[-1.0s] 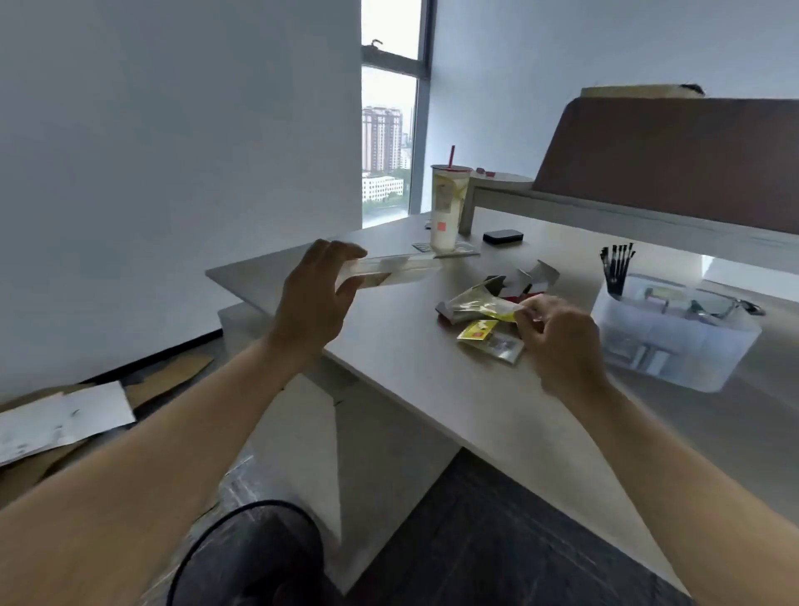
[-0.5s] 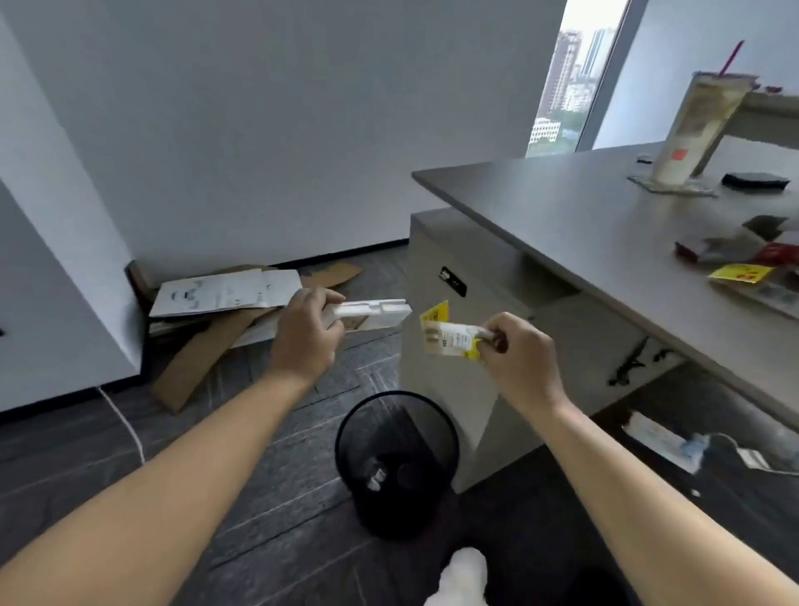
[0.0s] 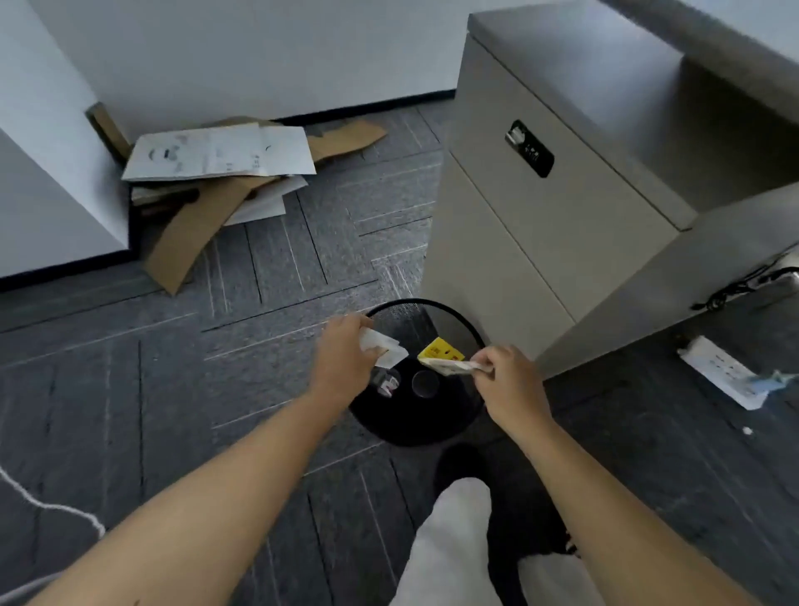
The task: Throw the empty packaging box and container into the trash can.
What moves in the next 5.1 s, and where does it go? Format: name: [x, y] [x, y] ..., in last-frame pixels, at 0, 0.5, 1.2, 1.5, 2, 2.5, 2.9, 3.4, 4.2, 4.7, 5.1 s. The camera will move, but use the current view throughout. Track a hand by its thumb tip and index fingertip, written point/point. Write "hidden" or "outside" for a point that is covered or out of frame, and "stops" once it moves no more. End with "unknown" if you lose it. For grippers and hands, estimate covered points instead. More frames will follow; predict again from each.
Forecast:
clear plastic container: [383, 349] [401, 415] hidden hidden hidden hidden hidden hidden hidden hidden hidden
crumpled clear and yellow wrapper: [447, 360] [426, 415] stops
small yellow barcode packet: outside outside outside outside outside outside outside outside outside [795, 157] [348, 335]
large yellow and clear packet: hidden hidden hidden hidden outside outside outside outside outside outside [480, 329]
left hand: [373, 343]/[367, 320] [381, 354]/[378, 329] outside outside outside outside outside outside outside outside [359, 304]/[349, 282]
right hand: [477, 366]/[472, 360] [460, 368]/[460, 341] outside unknown

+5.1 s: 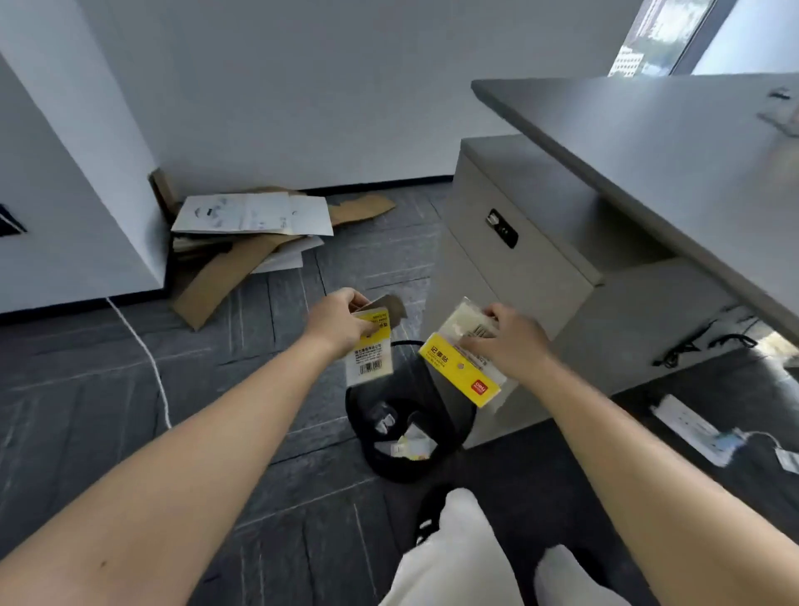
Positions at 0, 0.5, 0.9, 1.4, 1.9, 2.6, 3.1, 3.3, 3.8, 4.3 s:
small yellow barcode packet: [370, 345] [391, 379] [395, 400] hidden hidden hidden hidden hidden hidden hidden
large yellow and clear packet: [466, 359] [428, 421] [408, 442] stops
flat red and white box: hidden [440, 388] [403, 408] stops
open red and white box: outside outside outside outside outside outside outside outside [470, 230] [401, 354]
open red and white box: outside outside outside outside outside outside outside outside [636, 217] [473, 363]
left hand: [378, 324]/[372, 310] [400, 364]/[385, 351] [393, 366]/[383, 355] [446, 269]/[436, 241] outside outside outside outside/[777, 141] [490, 248]/[456, 189] [406, 371]/[388, 332]
right hand: [455, 336]/[469, 321] [427, 387]/[440, 354] [437, 375]/[444, 357] [533, 294]/[539, 254] outside outside outside outside [608, 247]/[665, 191] [473, 381]/[482, 347]

